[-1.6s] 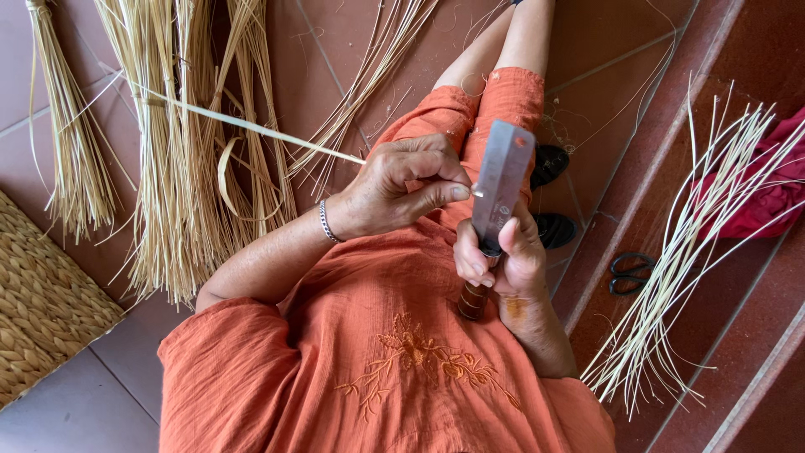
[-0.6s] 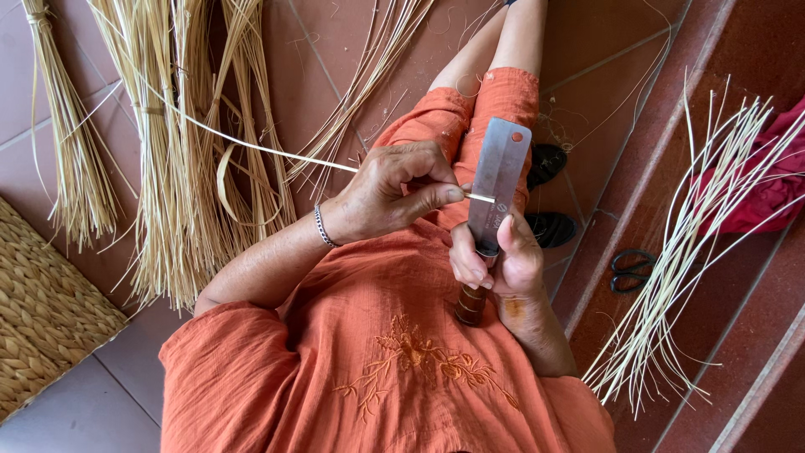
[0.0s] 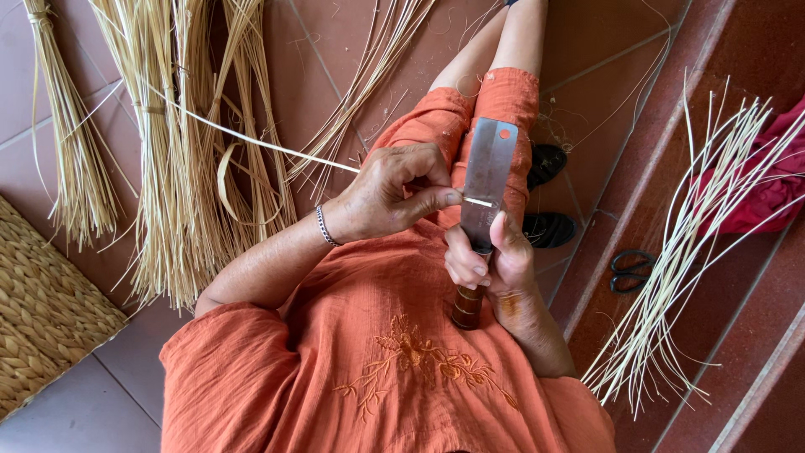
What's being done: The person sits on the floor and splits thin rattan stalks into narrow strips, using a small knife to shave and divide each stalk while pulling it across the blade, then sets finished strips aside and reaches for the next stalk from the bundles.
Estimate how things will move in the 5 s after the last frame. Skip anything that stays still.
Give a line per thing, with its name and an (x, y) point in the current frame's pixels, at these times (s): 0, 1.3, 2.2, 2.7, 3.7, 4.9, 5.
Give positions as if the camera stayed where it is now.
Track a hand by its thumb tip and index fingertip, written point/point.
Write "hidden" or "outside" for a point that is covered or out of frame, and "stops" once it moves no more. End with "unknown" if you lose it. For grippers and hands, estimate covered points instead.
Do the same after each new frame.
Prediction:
knife with wooden handle: (482, 214) (478, 209) (523, 412) (585, 387) (642, 169) (559, 174) (496, 186)
thin rattan strip: (287, 151) (302, 167) (362, 211) (317, 199) (354, 202) (419, 157) (433, 161)
split-off rattan shaving: hidden hidden hidden (542, 363) (550, 172) (450, 142) (455, 148)
left hand: (456, 201)/(433, 191) (452, 196)/(438, 192) (422, 394)/(424, 364) (437, 384)/(430, 347) (418, 214)/(402, 207) (413, 160)/(401, 158) (424, 162)/(409, 158)
right hand: (509, 214)/(456, 199) (506, 207)/(457, 201) (537, 429)/(490, 439) (607, 381)/(532, 362) (675, 182)/(618, 157) (583, 176)/(521, 143) (525, 186)/(469, 162)

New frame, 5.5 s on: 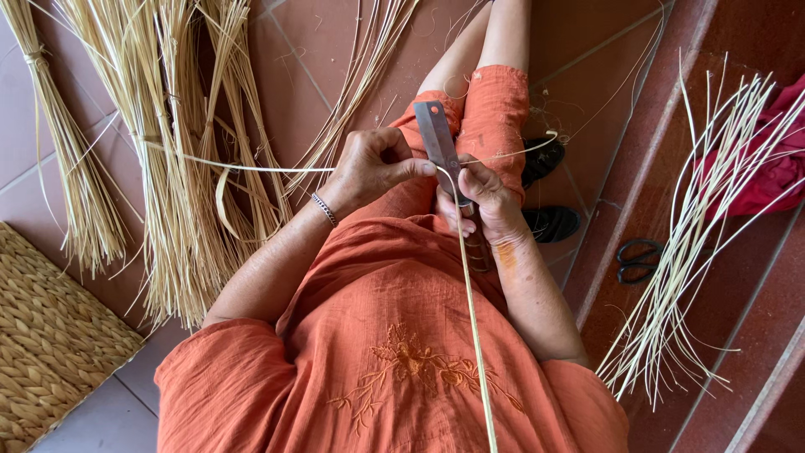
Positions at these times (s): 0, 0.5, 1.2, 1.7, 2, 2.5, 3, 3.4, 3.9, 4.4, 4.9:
knife with wooden handle: (450, 176) (470, 135) (479, 120) (460, 149) (462, 175) (387, 402) (441, 338) (485, 288) (538, 227) (512, 147) (508, 124)
thin rattan strip: (447, 176) (444, 191) (439, 227) (567, 154) (529, 183) (427, 413) (217, 246) (235, 252) (445, 309) (437, 297) (411, 306)
split-off rattan shaving: (516, 152) (551, 113) (539, 79) (555, 106) (567, 127) (604, 265) (673, 354) (635, 357) (627, 235) (586, 127) (558, 90)
left hand: (427, 171)/(401, 168) (412, 135)/(406, 130) (412, 120)/(407, 116) (435, 123)/(430, 124) (442, 165)/(429, 157) (382, 352)/(367, 337) (340, 386)/(331, 363) (323, 341)/(314, 313) (388, 238)/(363, 233) (389, 192)/(365, 191) (391, 181)/(392, 175)
right hand: (469, 169)/(445, 164) (475, 113)/(461, 130) (478, 71)/(464, 83) (478, 120)/(433, 128) (486, 171)/(441, 174) (472, 358)/(409, 358) (458, 442)/(388, 428) (457, 426)/(388, 402) (566, 262)/(508, 237) (538, 145)/(504, 152) (524, 99)/(505, 99)

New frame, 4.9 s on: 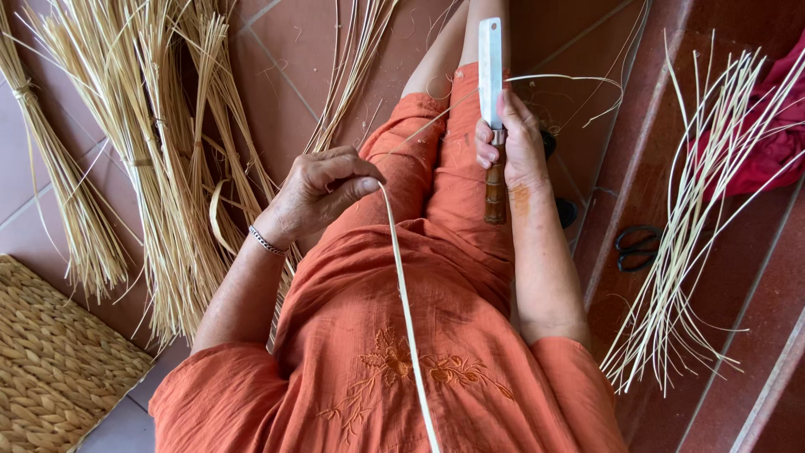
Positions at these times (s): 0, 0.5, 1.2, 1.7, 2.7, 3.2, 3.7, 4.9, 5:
knife with wooden handle: (493, 116) (518, 97) (478, 170) (421, 197) (473, 176) (442, 203) (435, 204) (510, 182) (531, 176)
thin rattan strip: (406, 308) (380, 305) (441, 29) (491, 98) (459, 128) (454, 126) (460, 132) (478, 142) (472, 144)
split-off rattan shaving: (541, 77) (571, 53) hidden hidden hidden hidden hidden hidden hidden
left hand: (377, 185)/(377, 178) (326, 183)/(336, 180) (360, 139)/(368, 135) (394, 183)/(395, 172) (296, 213)/(303, 195) (366, 195)/(372, 198) (341, 189)/(345, 201) (311, 204)/(320, 208) (297, 204)/(305, 210)
right hand: (507, 89)/(488, 90) (534, 47)/(513, 55) (477, 163)/(468, 166) (426, 189)/(410, 158) (480, 157)/(467, 122) (442, 183)/(427, 155) (446, 191)/(426, 161) (527, 164)/(517, 125) (543, 161)/(536, 122)

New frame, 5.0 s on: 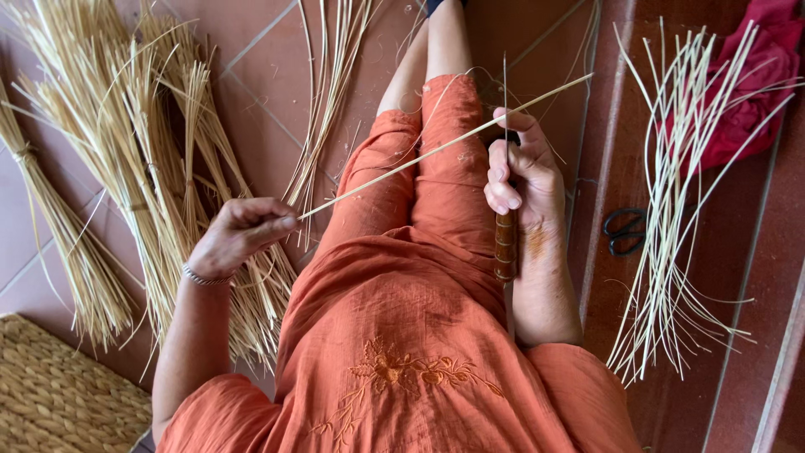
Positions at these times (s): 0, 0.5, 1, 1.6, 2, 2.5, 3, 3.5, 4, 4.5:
knife with wooden handle: (506, 166) (561, 142) (479, 141) (443, 181) (446, 188) (422, 201) (479, 181) (527, 168) (562, 152) (500, 173)
thin rattan strip: (447, 145) (235, 74) (22, 129) (491, 118) (481, 129) (459, 144) (440, 156) (451, 146) (420, 150) (369, 141)
left hand: (289, 224)/(298, 229) (209, 185)/(209, 187) (58, 132)/(58, 128) (347, 161)/(372, 162) (374, 164)/(371, 155) (375, 187)/(368, 184) (335, 195)/(329, 195) (289, 196)/(282, 198) (250, 198)/(248, 198) (290, 185)/(286, 187)
right hand: (514, 150)/(502, 115) (577, 121)/(573, 87) (483, 156)/(472, 115) (441, 165)/(425, 121) (450, 182)/(428, 141) (426, 191)/(410, 170) (485, 166)/(466, 140) (537, 149)/(521, 120) (585, 130)/(574, 108) (513, 157)/(491, 116)

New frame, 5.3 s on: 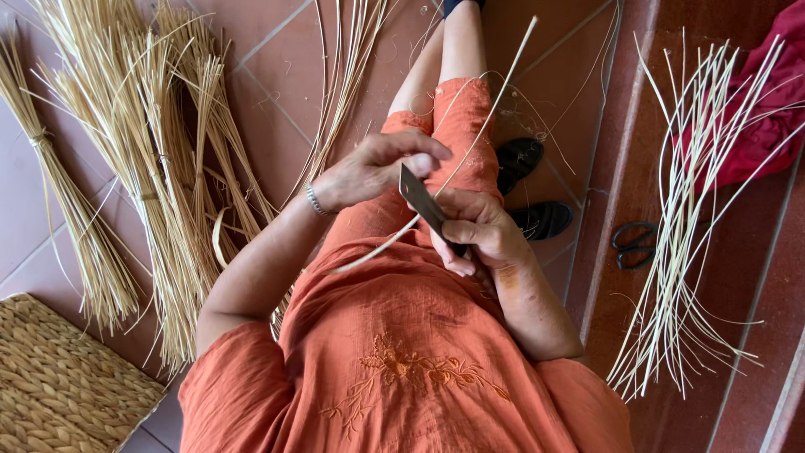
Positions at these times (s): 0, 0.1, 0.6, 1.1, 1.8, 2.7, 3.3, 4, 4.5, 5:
knife with wooden handle: (434, 216) (433, 219) (427, 223) (446, 202) (458, 206) (550, 163) (566, 217) (697, 365) (690, 369) (689, 322)
thin rattan strip: (453, 174) (452, 175) (431, 202) (451, 173) (436, 183) (344, 166) (412, 92) (698, 241) (727, 245) (692, 229)
left hand: (426, 162)/(443, 159) (440, 171)/(454, 171) (428, 161)/(427, 170) (396, 193)/(413, 195) (377, 208)/(382, 202) (329, 179)/(329, 174) (443, 199)/(467, 183) (432, 129)/(419, 132) (392, 71)/(401, 81) (68, 6)/outside
right hand: (451, 224)/(423, 215) (450, 228)/(424, 226) (444, 231)/(419, 215) (450, 201)/(433, 173) (464, 194)/(453, 173) (541, 151)/(545, 114) (527, 219)/(531, 213) (664, 350)/(672, 346) (686, 331)/(693, 333) (665, 312)/(699, 324)

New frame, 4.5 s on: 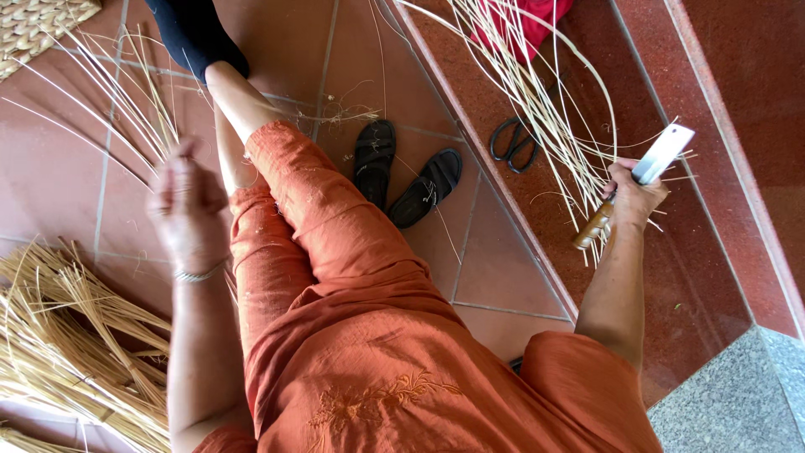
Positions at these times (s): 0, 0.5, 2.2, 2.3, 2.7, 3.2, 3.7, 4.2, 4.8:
knife with wooden handle: (635, 182) (615, 143) (325, 160) (326, 159) (325, 158) (324, 157) (321, 166) (315, 170) (265, 216)
thin rattan strip: (585, 63) (559, 69) hidden hidden hidden hidden hidden hidden hidden
thin rattan stalk: hidden hidden hidden hidden hidden hidden hidden (119, 183) (131, 160)
darker rattan bundle with curled strip: (101, 315) (101, 315) (101, 315) (101, 315) (63, 383) (82, 418) (99, 448) stops
thick tied rattan bundle: (69, 371) (69, 371) (69, 371) (69, 371) (69, 371) outside outside stops
left hand: (180, 161)/(199, 160) outside unknown
right hand: (611, 155)/(616, 152) (591, 150)/(624, 138) (304, 124)/(282, 139) (304, 123)/(282, 138) (299, 122)/(280, 135) (296, 121)/(278, 130) (297, 136)/(284, 142) (292, 142)/(277, 146) (240, 202)/(220, 183)

